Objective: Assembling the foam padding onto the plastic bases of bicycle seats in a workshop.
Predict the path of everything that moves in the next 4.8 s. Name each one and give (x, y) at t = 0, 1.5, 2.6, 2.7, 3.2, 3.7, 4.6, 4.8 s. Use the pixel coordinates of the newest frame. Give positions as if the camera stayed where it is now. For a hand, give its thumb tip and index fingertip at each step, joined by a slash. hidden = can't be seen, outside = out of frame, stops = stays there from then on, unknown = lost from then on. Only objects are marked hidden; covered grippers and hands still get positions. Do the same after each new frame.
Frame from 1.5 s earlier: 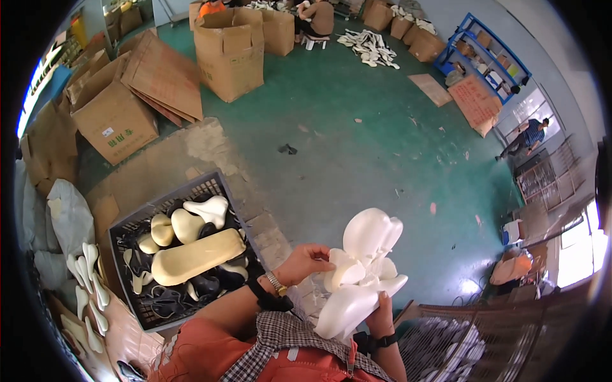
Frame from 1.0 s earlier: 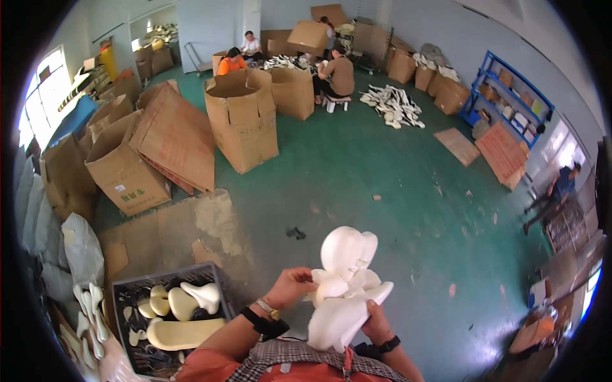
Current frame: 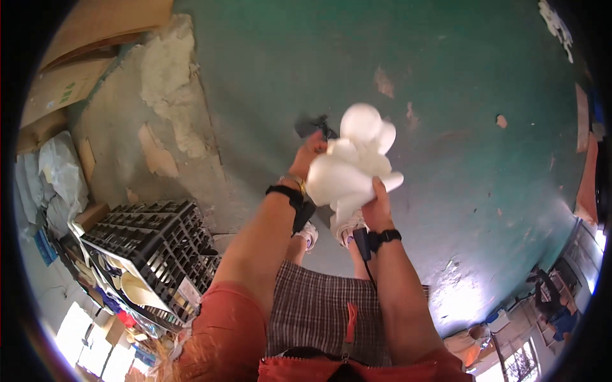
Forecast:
bunch of white foam saddle pads: (355, 162) (599, 209) hidden hidden hidden hidden hidden hidden

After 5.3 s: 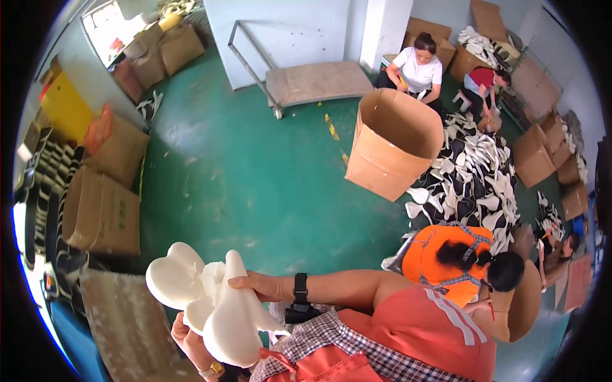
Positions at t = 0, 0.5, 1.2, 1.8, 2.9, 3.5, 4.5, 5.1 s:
bunch of white foam saddle pads: (212, 301) (150, 146) (136, 88) (155, 50) (196, 16) (237, 2) (291, 24) (290, 24)
left hand: (200, 318)/(198, 314) (140, 172)/(139, 169) (132, 102)/(131, 102) (150, 60)/(150, 60) (189, 21)/(190, 21) (235, 6)/(235, 5) (253, 17)/(251, 19) (222, 33)/(221, 34)
right hand: (231, 278)/(220, 284) (170, 147)/(166, 160) (152, 90)/(149, 102) (166, 52)/(162, 60) (202, 17)/(197, 21) (241, 8)/(241, 10) (288, 29)/(291, 33) (274, 27)/(274, 29)

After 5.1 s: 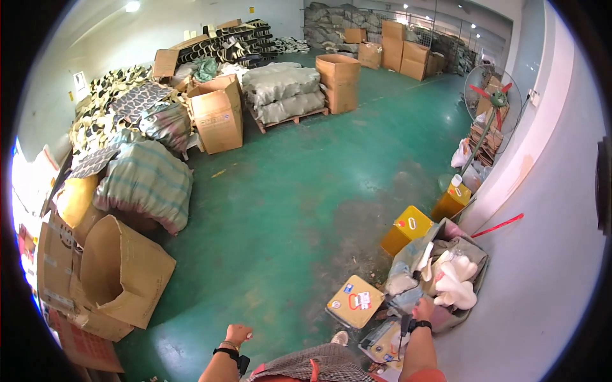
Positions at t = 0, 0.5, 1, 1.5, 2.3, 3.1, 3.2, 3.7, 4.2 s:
left hand: (252, 332)/(250, 336) outside outside outside outside unknown
right hand: (422, 299)/(420, 300) (257, 305)/(260, 304) (164, 339)/(168, 339) outside unknown

